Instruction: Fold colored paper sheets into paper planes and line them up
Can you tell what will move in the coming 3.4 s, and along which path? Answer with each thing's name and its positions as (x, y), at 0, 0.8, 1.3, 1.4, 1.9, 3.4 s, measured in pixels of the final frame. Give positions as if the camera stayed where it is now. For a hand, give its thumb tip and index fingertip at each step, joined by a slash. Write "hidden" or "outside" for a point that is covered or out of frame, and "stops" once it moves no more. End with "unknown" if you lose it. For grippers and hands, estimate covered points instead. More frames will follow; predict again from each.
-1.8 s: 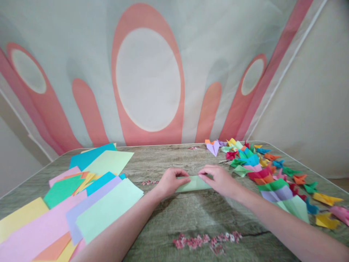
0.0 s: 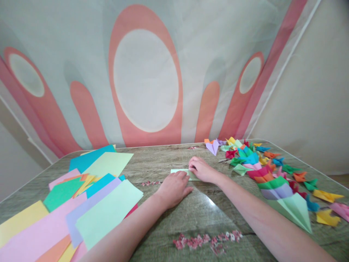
right hand: (190, 169)/(191, 171) (191, 168)/(190, 171) (191, 168)/(190, 171) (191, 168)/(190, 170) (195, 177)/(190, 178) (208, 174)/(207, 177)

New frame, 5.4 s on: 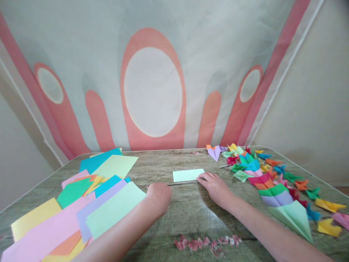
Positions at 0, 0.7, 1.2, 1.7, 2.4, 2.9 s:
light green paper sheet: (189, 175) (191, 178) (192, 181) (195, 183) (195, 182) (190, 176)
left hand: (162, 199)/(167, 197) (178, 192)/(180, 180) (187, 188)/(187, 177) (187, 186)/(189, 176) (187, 184)/(190, 170) (182, 181)/(187, 182)
right hand: (208, 184)/(197, 181) (203, 187)/(196, 185) (200, 187)/(201, 177) (202, 191)/(205, 181) (202, 189)/(199, 183) (204, 189)/(200, 187)

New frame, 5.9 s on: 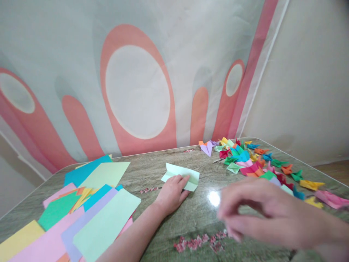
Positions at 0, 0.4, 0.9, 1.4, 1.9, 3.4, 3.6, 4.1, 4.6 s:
left hand: (189, 191)/(191, 178) (190, 192)/(190, 180) (189, 190)/(189, 192) (186, 185)/(186, 186) (189, 193)/(194, 185) (196, 201)/(192, 183) (194, 198)/(190, 183) (187, 187)/(188, 182) (182, 181)/(185, 178)

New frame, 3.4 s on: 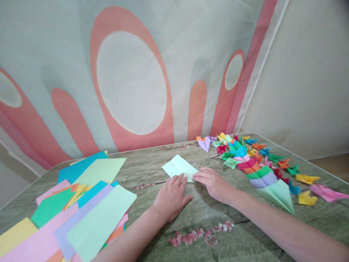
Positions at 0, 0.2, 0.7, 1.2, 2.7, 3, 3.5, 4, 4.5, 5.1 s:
left hand: (192, 196)/(188, 179) (190, 194)/(187, 178) (183, 182)/(185, 178) (179, 177)/(181, 174) (178, 177)/(181, 172) (178, 177)/(181, 172) (178, 177)/(181, 172) (185, 190)/(188, 187) (178, 189)/(182, 184) (177, 192)/(179, 184)
right hand: (202, 181)/(192, 180) (200, 182)/(192, 183) (197, 188)/(188, 184) stops

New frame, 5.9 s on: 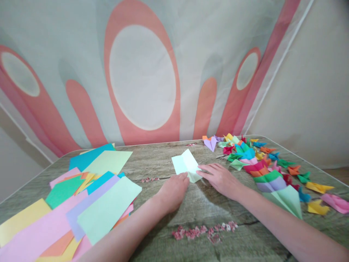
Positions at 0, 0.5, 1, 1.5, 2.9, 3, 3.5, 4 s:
light green paper sheet: (187, 166) (195, 169) stops
left hand: (184, 189)/(191, 180) (189, 184)/(190, 181) (188, 183)/(189, 180) (186, 180)/(191, 180) (197, 201)/(195, 182) (197, 201)/(195, 181) (196, 202)/(195, 182) (188, 186)/(193, 179)
right hand: (209, 177)/(197, 173) (203, 183)/(200, 185) (200, 179)/(201, 181) (200, 176)/(203, 179) stops

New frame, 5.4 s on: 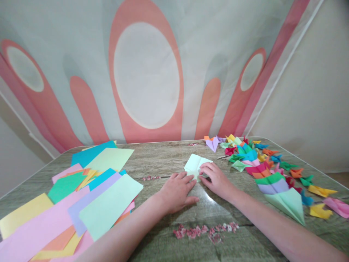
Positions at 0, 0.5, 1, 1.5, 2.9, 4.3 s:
left hand: (200, 201)/(198, 183) (198, 197)/(195, 180) (198, 197)/(195, 181) (198, 196)/(195, 181) (195, 195)/(193, 185) (187, 181)/(186, 162)

